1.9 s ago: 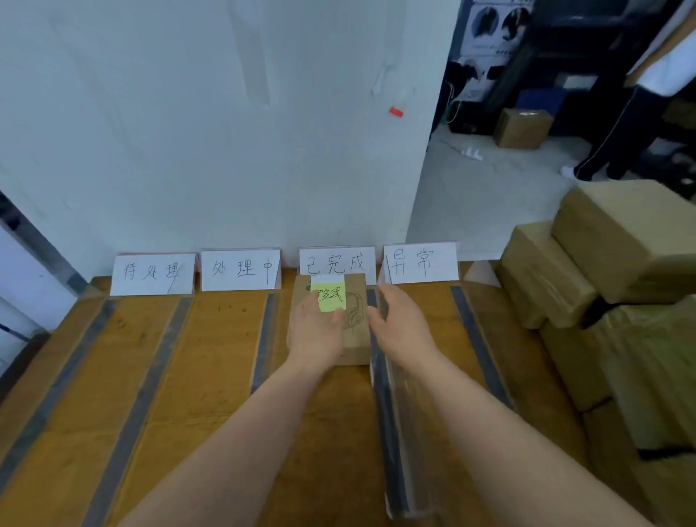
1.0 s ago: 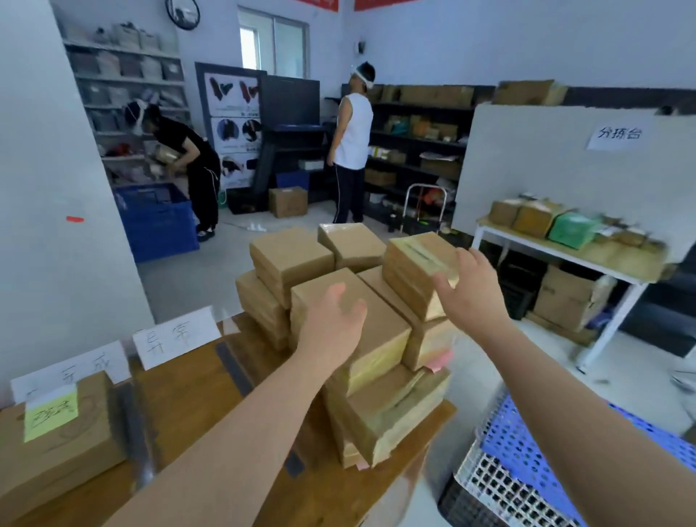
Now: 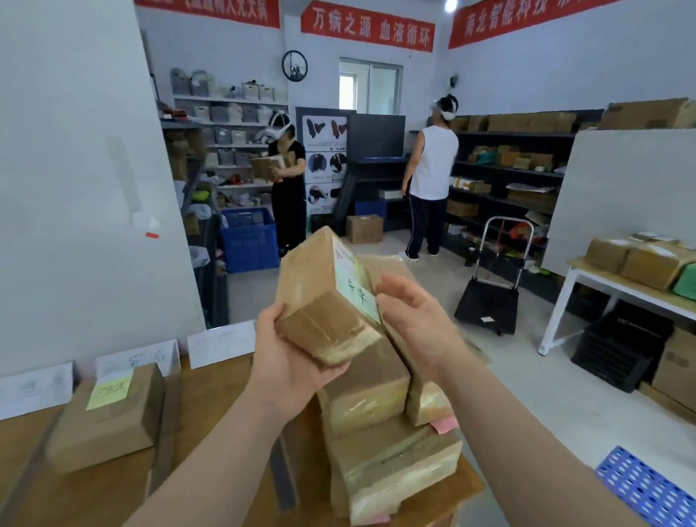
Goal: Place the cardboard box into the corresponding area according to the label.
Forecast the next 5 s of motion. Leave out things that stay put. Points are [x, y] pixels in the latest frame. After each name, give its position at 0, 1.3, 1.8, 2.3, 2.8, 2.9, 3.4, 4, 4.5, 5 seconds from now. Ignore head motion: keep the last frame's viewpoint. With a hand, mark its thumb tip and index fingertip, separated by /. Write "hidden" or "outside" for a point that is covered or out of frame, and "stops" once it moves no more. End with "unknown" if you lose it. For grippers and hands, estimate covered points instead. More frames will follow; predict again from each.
small cardboard box with green 异常 note: [327, 296] [191, 403] [217, 366] [225, 376] [223, 375] [219, 371] stops
taped cardboard box with green 待处理 note: [364, 386] [364, 386] [364, 386] [364, 386] [364, 386] [364, 386] [364, 386] [356, 360] [338, 376] [307, 380]
left hand: [292, 299]/[322, 301] [148, 402]/[169, 405] [194, 368]/[204, 368] [201, 377]/[206, 376] [196, 377]/[187, 373] [199, 370]/[194, 362] [205, 346]/[207, 325] [328, 377]/[309, 347] [333, 375]/[302, 360] [306, 368]/[270, 371]
right hand: [378, 298]/[378, 275] [202, 399]/[219, 383] [230, 359]/[237, 350] [235, 371]/[242, 362] [234, 368]/[243, 357] [234, 361]/[241, 350] [225, 341]/[236, 319] [379, 380]/[389, 378] [381, 369]/[369, 379] [359, 379]/[325, 371]

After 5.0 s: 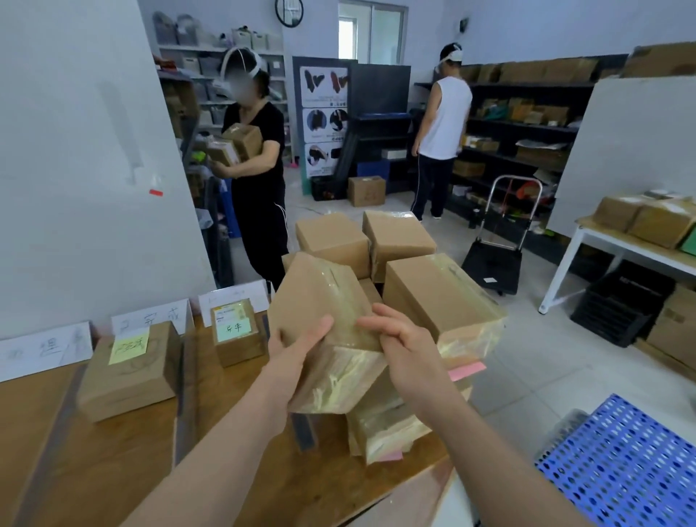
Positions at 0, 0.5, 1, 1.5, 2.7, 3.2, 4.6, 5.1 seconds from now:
taped cardboard box with green 待处理 note: [325, 332] [298, 330] [266, 344] [72, 402] outside outside outside outside
left hand: [334, 315]/[291, 323] [238, 350]/[257, 336] [190, 358]/[221, 351] outside outside outside outside [71, 475]/[111, 417]
right hand: [383, 327]/[349, 320] [339, 336]/[325, 339] [295, 338]/[290, 339] [50, 388]/[56, 379] outside outside outside [159, 509]/[210, 456]

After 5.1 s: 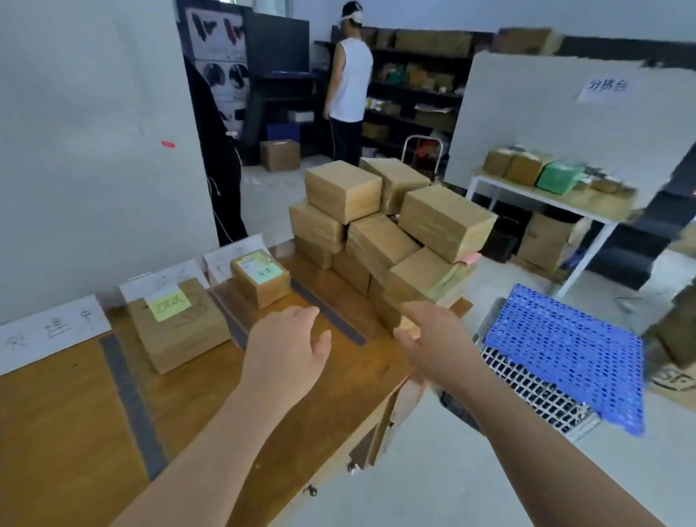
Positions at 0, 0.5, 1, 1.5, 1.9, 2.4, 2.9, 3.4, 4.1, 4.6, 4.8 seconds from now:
cardboard box with pink 待处理 note: [446, 222] [446, 222] [440, 230] [427, 220] [417, 223] [409, 229] [342, 246] [160, 325] outside outside outside
left hand: [333, 322]/[320, 296] [439, 246]/[424, 229] [461, 213]/[437, 202] [493, 181]/[422, 205] [441, 203]/[450, 205] [453, 201]/[424, 215] [361, 232]/[348, 235] [119, 329]/[147, 324] outside outside outside
right hand: [396, 325]/[400, 301] [494, 253]/[498, 239] [500, 217]/[494, 224] [484, 210]/[478, 206] [479, 205]/[465, 202] [467, 212]/[457, 200] [397, 220]/[386, 208] [199, 292]/[190, 283] outside outside outside

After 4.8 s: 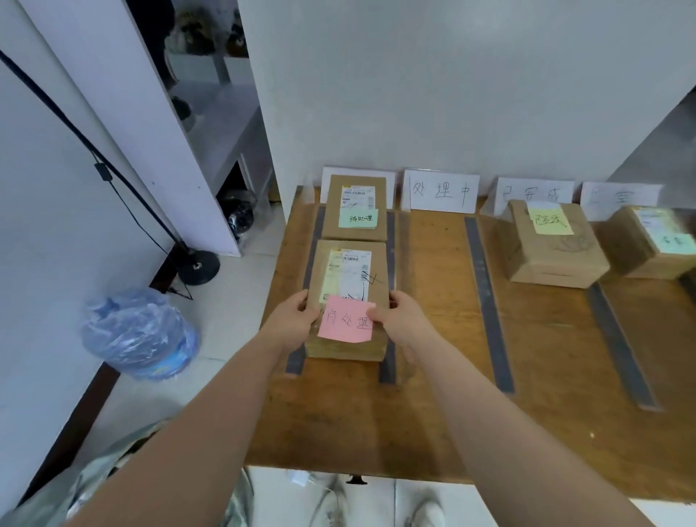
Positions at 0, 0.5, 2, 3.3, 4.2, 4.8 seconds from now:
left hand: [322, 304]/[327, 297] [322, 306]/[321, 293] outside outside outside outside
right hand: [369, 313]/[373, 300] [369, 318]/[373, 298] outside outside outside outside

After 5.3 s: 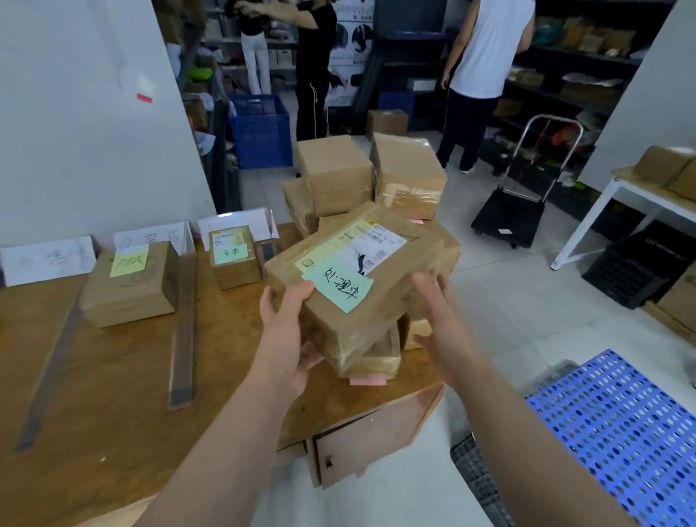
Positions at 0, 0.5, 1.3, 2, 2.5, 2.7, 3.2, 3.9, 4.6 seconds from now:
cardboard box with green 处理中 note: [359, 279] [172, 284] outside outside [24, 296] [28, 295] stops
left hand: [316, 287]/[286, 280] [95, 301]/[105, 315] outside outside outside outside outside [33, 283]/[58, 259] [295, 289]/[293, 263]
right hand: [409, 272]/[425, 266] [196, 277]/[225, 262] outside outside [21, 288]/[25, 289] [25, 287]/[30, 288] outside/[13, 260] [100, 292]/[130, 268] [372, 306]/[381, 304]

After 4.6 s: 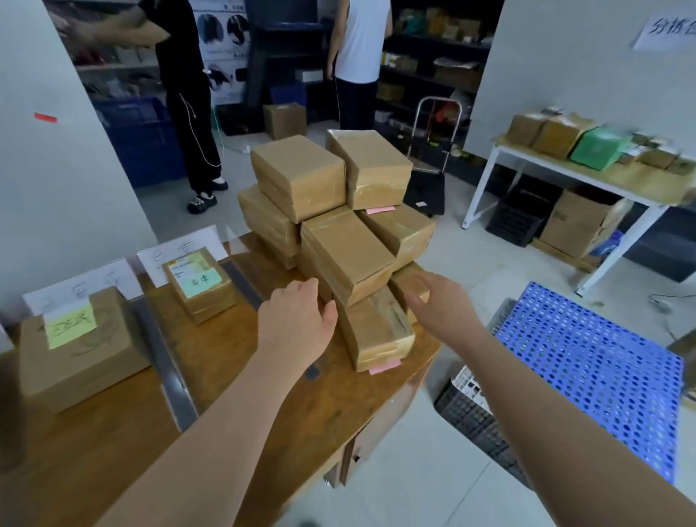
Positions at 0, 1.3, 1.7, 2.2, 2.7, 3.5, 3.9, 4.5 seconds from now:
cardboard box with green 待处理 note and white label: [346, 255] [358, 275] [362, 267] [386, 266] [356, 272] outside outside outside
left hand: [335, 295]/[316, 271] [394, 262]/[329, 296] [374, 269]/[376, 271] [367, 275]/[355, 266] [359, 279]/[330, 276] outside outside unknown
right hand: [413, 291]/[413, 288] [400, 272]/[393, 263] [414, 258]/[401, 262] [428, 264]/[427, 254] [400, 256]/[386, 241] outside/[5, 400] outside outside

